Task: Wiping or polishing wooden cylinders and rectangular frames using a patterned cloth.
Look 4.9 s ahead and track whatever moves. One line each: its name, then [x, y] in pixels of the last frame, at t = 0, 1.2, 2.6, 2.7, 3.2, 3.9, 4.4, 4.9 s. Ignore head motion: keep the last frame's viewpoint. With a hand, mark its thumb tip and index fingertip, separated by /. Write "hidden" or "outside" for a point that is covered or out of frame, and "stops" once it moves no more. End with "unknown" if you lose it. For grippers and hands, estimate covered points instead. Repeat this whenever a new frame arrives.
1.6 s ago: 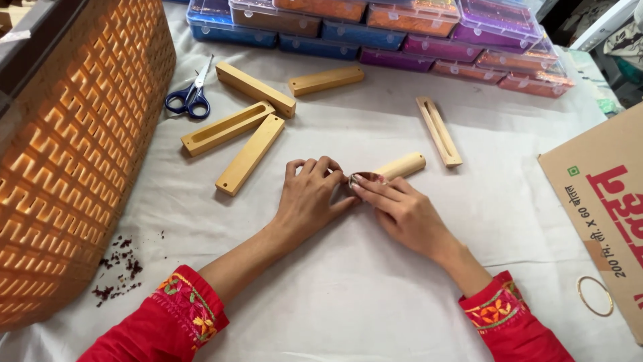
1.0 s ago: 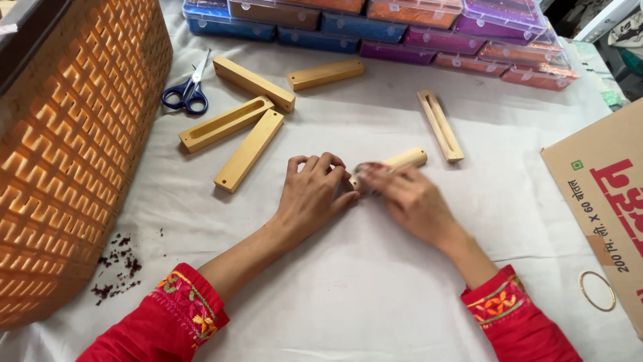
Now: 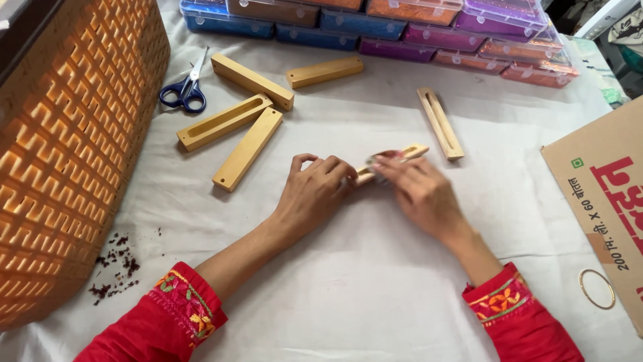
patterned cloth: [382, 166] [387, 164] [385, 180] [366, 187] [367, 188] [409, 161] [406, 159] [409, 152]
left hand: [347, 184]/[349, 178] [357, 200]/[358, 164] [358, 204]/[361, 154] [358, 205]/[360, 155] [358, 203]/[359, 159] [356, 202]/[355, 164] [355, 199]/[354, 163] [355, 197]/[347, 154]
right hand: [395, 182]/[377, 163] [401, 179]/[389, 168] [400, 183]/[393, 169] [382, 195]/[370, 183] [381, 200]/[369, 186] [416, 175]/[403, 166] [417, 171]/[405, 165] [417, 176]/[403, 156]

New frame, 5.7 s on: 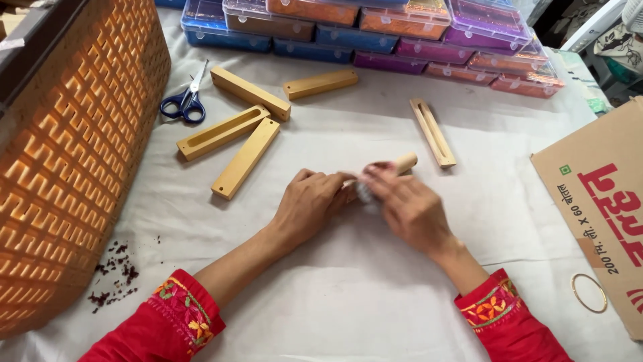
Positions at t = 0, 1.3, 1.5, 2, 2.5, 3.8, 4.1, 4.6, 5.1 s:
patterned cloth: [373, 183] [403, 159] [374, 180] [364, 186] [373, 185] [399, 159] [361, 175] [456, 151] [465, 173]
pale rounded wooden case half: [385, 174] [383, 182] [382, 181] [387, 177] [384, 179] [372, 175] [378, 172] [375, 173] [353, 156]
left hand: [350, 191]/[349, 176] [354, 197]/[350, 188] [361, 213]/[347, 189] [352, 205]/[349, 173] [352, 206]/[348, 178] [345, 196]/[338, 178] [344, 196]/[339, 170] [345, 194]/[337, 180] [326, 175]/[322, 157]
right hand: [393, 189]/[380, 165] [406, 180]/[393, 160] [385, 197]/[373, 174] [378, 202]/[367, 188] [383, 200]/[371, 187] [397, 188]/[382, 161] [379, 202]/[356, 178] [441, 160]/[449, 140] [468, 147]/[466, 144]

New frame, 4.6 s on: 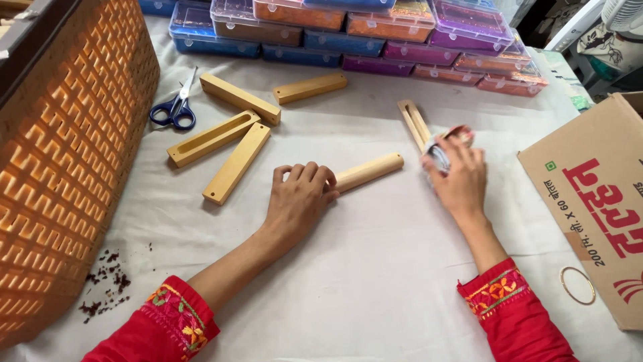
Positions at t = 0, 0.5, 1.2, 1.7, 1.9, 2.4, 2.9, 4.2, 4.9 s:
patterned cloth: [445, 149] [455, 171] [429, 169] [393, 164] [353, 181] [345, 184] [355, 187] [398, 162] [355, 190]
pale rounded wooden case half: [366, 173] [344, 157] stops
pale rounded wooden case half: [419, 131] [419, 138] [381, 183] [373, 183] [381, 178] stops
left hand: [337, 195]/[329, 182] [318, 177]/[314, 159] [345, 207]/[338, 193] [345, 207]/[335, 194] [345, 208]/[330, 186] stops
right hand: [430, 158]/[438, 138] [456, 145]/[455, 142] [425, 160]/[428, 151] [399, 182]/[387, 164] [365, 211]/[351, 191] [364, 207]/[347, 187] [370, 208]/[351, 192] [409, 181]/[390, 165] [373, 209]/[352, 192]

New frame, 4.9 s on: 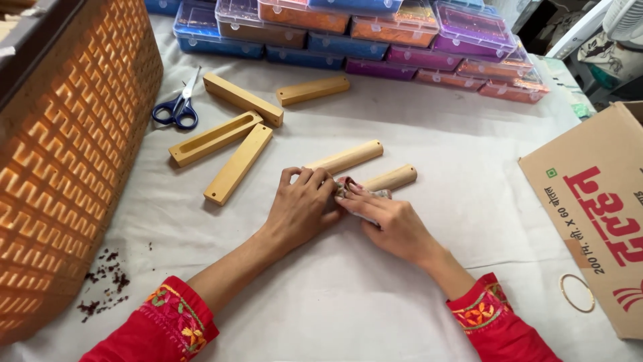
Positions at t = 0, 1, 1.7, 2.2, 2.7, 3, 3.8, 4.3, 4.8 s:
patterned cloth: [356, 193] [355, 199] [364, 194] [358, 189] [364, 193] [395, 175] [492, 178] stops
pale rounded wooden case half: [344, 160] [344, 160] [344, 160] [344, 160] [344, 160] [344, 160] [347, 154] [367, 186] [361, 184]
pale rounded wooden case half: [379, 184] [380, 193] [370, 193] [370, 184] [370, 183] [367, 185] [369, 189] [369, 195] [360, 192]
left hand: [342, 211]/[330, 190] [345, 215]/[344, 186] [345, 217]/[341, 187] [344, 211]/[333, 180] [342, 212]/[334, 183] [344, 208]/[336, 187] [322, 177]/[314, 160] [341, 206]/[338, 188] [328, 195]/[323, 168]
right hand: [373, 212]/[352, 195] [374, 208]/[363, 192] [380, 208]/[367, 200] [362, 209]/[348, 184] [351, 224]/[344, 184] [393, 185]/[392, 158] [411, 172]/[426, 144] [392, 186]/[390, 169] [389, 199]/[387, 174]

